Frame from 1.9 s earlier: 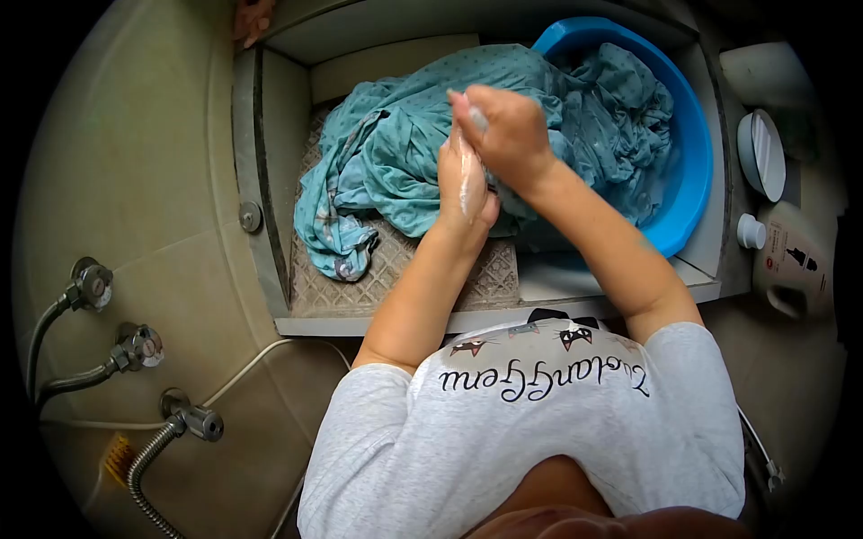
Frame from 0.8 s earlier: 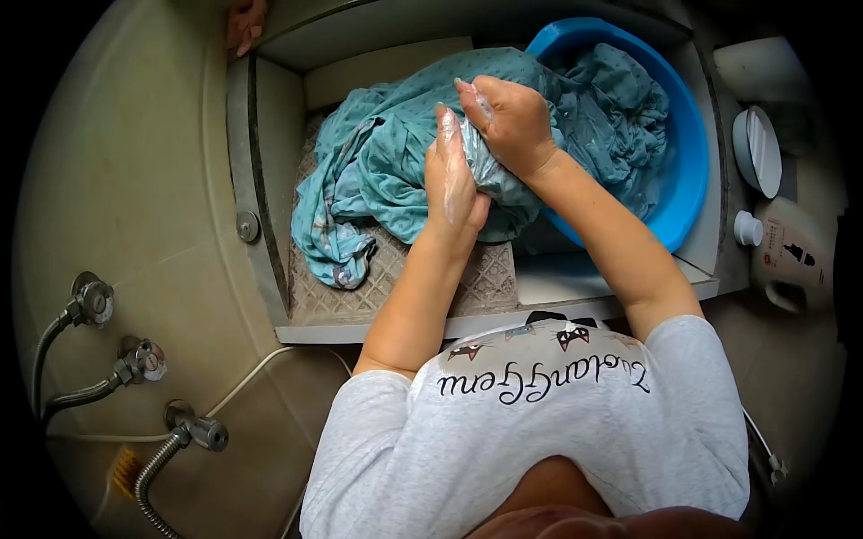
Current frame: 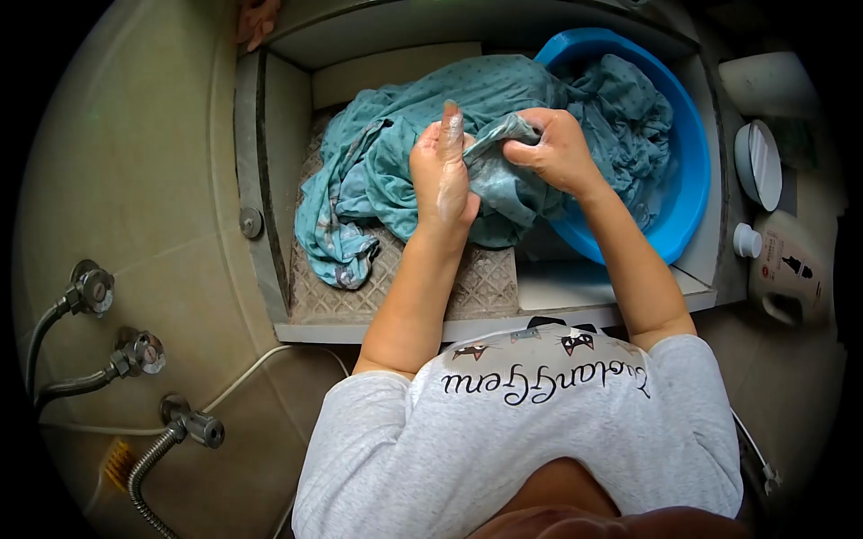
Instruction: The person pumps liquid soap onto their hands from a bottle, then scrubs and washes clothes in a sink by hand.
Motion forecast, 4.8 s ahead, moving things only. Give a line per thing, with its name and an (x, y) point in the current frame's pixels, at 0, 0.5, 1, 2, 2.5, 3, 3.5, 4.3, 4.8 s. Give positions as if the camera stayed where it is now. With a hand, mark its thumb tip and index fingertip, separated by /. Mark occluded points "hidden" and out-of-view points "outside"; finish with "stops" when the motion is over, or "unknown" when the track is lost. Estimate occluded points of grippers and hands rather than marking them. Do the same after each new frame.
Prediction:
teal patterned cloth: (479, 141) (482, 115) (481, 107) (489, 121) (528, 164) (522, 151) (681, 228) (546, 129) (530, 123)
left hand: (446, 110)/(462, 136) (507, 138)/(510, 141) (498, 122)/(510, 135) (462, 110)/(478, 137) (505, 106)/(508, 101) (477, 197)/(474, 188) unknown
right hand: (506, 147)/(503, 136) (560, 119)/(546, 123) (553, 126)/(544, 136) (552, 135)/(544, 144) (617, 54)/(611, 84) (648, 155)/(649, 146) (681, 143)/(667, 139) (635, 82)/(631, 65) (588, 138)/(603, 126)

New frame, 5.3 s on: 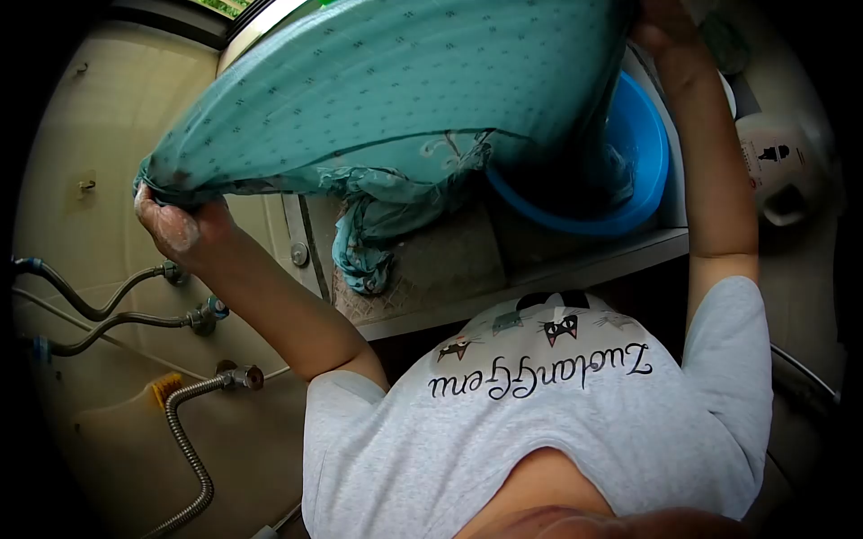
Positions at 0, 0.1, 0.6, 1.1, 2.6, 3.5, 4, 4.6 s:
teal patterned cloth: (431, 115) (431, 111) (481, 128) (474, 147) (491, 168) (446, 172) (485, 126) (449, 162)
left hand: (142, 187)/(154, 157) (161, 185)/(164, 168) (424, 154)/(402, 168) (368, 171)/(375, 157) (489, 150)/(476, 137) (420, 157)/(406, 152) (390, 141)/(391, 146) (343, 177)/(329, 171)
right hand: outside outside (459, 215)/(452, 197) (552, 153)/(550, 135) (569, 120)/(578, 106) (560, 105)/(565, 100) (652, 19)/(646, 14) (598, 68)/(596, 67)

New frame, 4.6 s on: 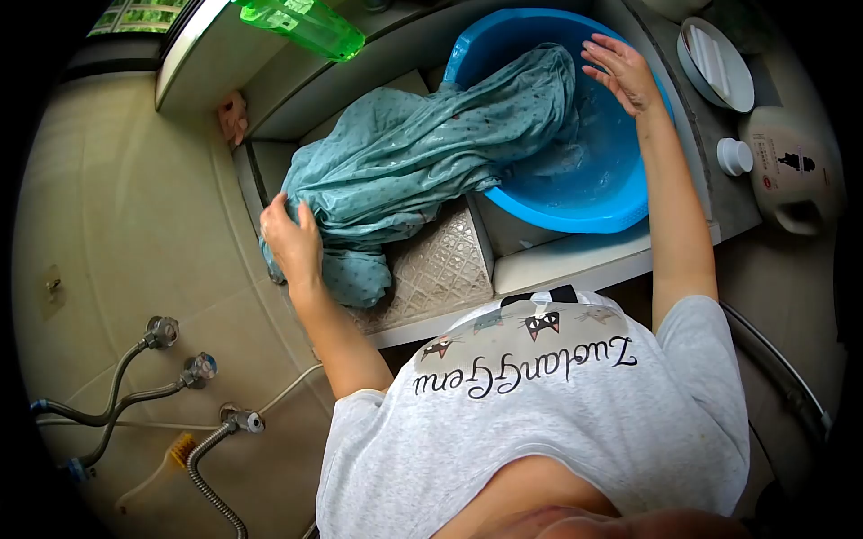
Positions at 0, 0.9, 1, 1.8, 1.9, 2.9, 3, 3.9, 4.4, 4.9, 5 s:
teal patterned cloth: (418, 162) (423, 150) (417, 152) (407, 168) (407, 171) (447, 172) (448, 171) (449, 173) (443, 116) (446, 149) (414, 127)
left hand: (301, 201)/(285, 195) (353, 114)/(356, 116) (334, 117)/(339, 118) (366, 150)/(367, 151) (371, 154)/(372, 154) (463, 255)/(457, 246) (460, 259)/(456, 247) (441, 100)/(458, 77) outside (425, 84)/(417, 66) (494, 166)/(479, 141)
right hand: (593, 40)/(589, 36) (597, 31)/(584, 34) (601, 21)/(584, 20) (601, 117)/(567, 99) (608, 116)/(577, 93) (662, 151)/(636, 131) (664, 155)/(637, 133) (622, 120)/(616, 109) outside (610, 40)/(583, 44) (605, 39)/(581, 42)

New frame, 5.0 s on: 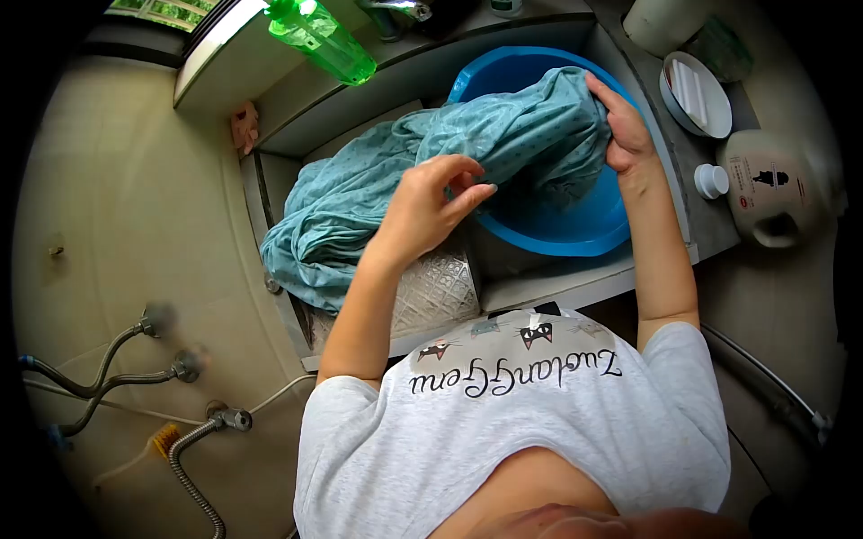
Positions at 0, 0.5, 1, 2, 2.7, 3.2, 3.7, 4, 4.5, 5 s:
teal patterned cloth: (418, 151) (410, 172) (407, 173) (341, 151) (349, 128) (344, 129) (325, 150) (345, 195) (358, 219) (338, 225)
left hand: (487, 187)/(475, 165) (360, 133)/(372, 137) (383, 168)/(396, 162) (250, 64)/(272, 38) (253, 34)/(269, 9) (240, 38)/(255, 15) (243, 79)/(263, 52) (314, 135)/(339, 116) (378, 173)/(409, 166) (365, 193)/(388, 182)
right hand: (589, 77)/(569, 80) (580, 68)/(561, 66) (558, 51)/(534, 62) outside (229, 8)/(253, 16) (230, 7)/(257, 13) outside (367, 108)/(389, 132) (380, 164)/(403, 172) (348, 208)/(376, 209)

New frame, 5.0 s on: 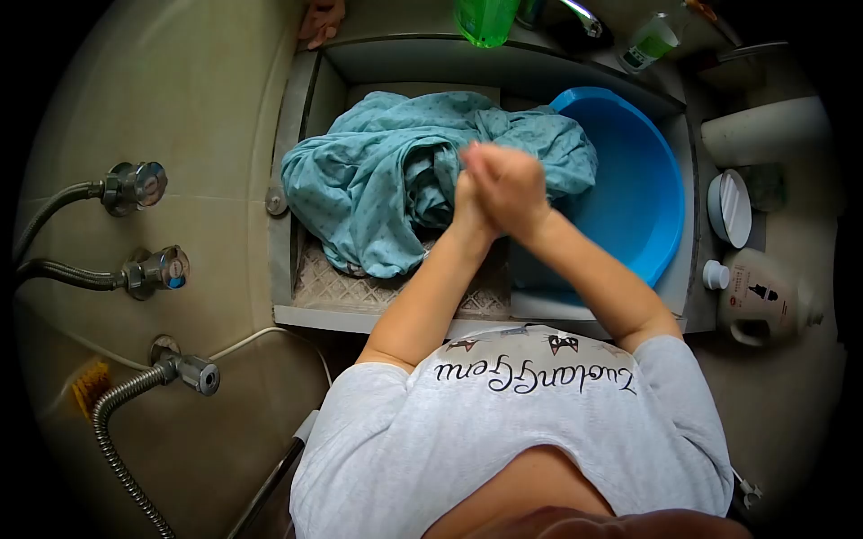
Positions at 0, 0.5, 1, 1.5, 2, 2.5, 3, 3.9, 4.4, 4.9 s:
teal patterned cloth: (425, 168) (416, 169) (432, 163) (436, 170) (462, 164) (462, 162) (458, 156) (452, 158) (434, 170) (474, 194)
left hand: (462, 151)/(502, 154) (468, 118)/(484, 125) (466, 123)/(479, 150) (470, 142)/(496, 140) (481, 148)/(515, 153) (505, 147)/(517, 155) (504, 158)/(500, 167) (475, 128)/(494, 158) (526, 160)/(522, 179) (501, 170)/(519, 188)
right hand: (462, 157)/(484, 173) (508, 147)/(512, 148) (481, 190)/(508, 190) (483, 126)/(499, 144) (497, 133)/(509, 152) (535, 162)/(532, 178) (539, 181)/(534, 192) (536, 152)/(528, 166) (558, 168)/(555, 176) (534, 261)/(542, 266)

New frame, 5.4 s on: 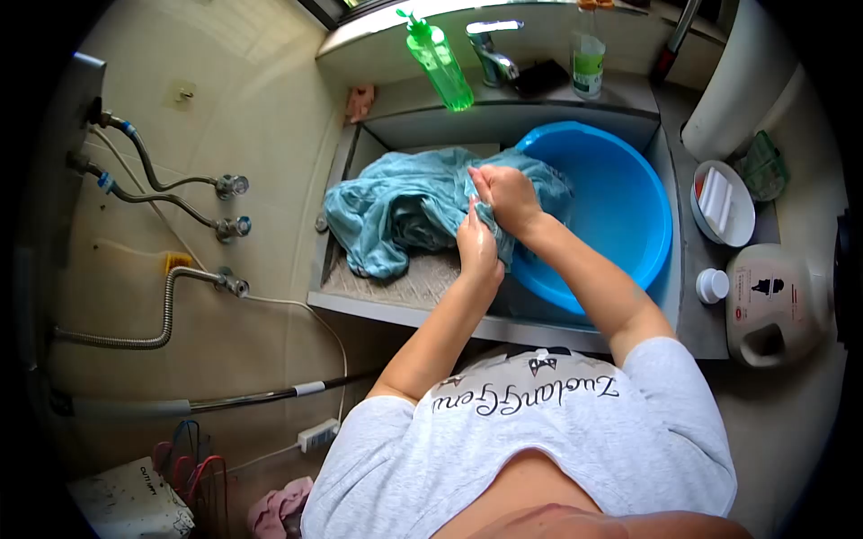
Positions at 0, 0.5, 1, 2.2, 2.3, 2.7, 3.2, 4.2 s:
teal patterned cloth: (431, 202) (439, 193) (440, 185) (431, 191) (433, 186) (426, 195) (425, 191) (416, 191)
left hand: (468, 198)/(494, 196) (456, 197)/(482, 193) (478, 187)/(481, 197) (443, 183)/(462, 198) (447, 179)/(471, 184) (451, 180)/(473, 179) (436, 179)/(452, 192) (453, 170)/(461, 177)
right hand: (470, 174)/(483, 188) (459, 211)/(466, 216) (495, 177)/(505, 196) (446, 194)/(459, 204) (454, 175)/(468, 187) (451, 164)/(465, 175) (437, 204)/(451, 212) (472, 171)/(488, 190)

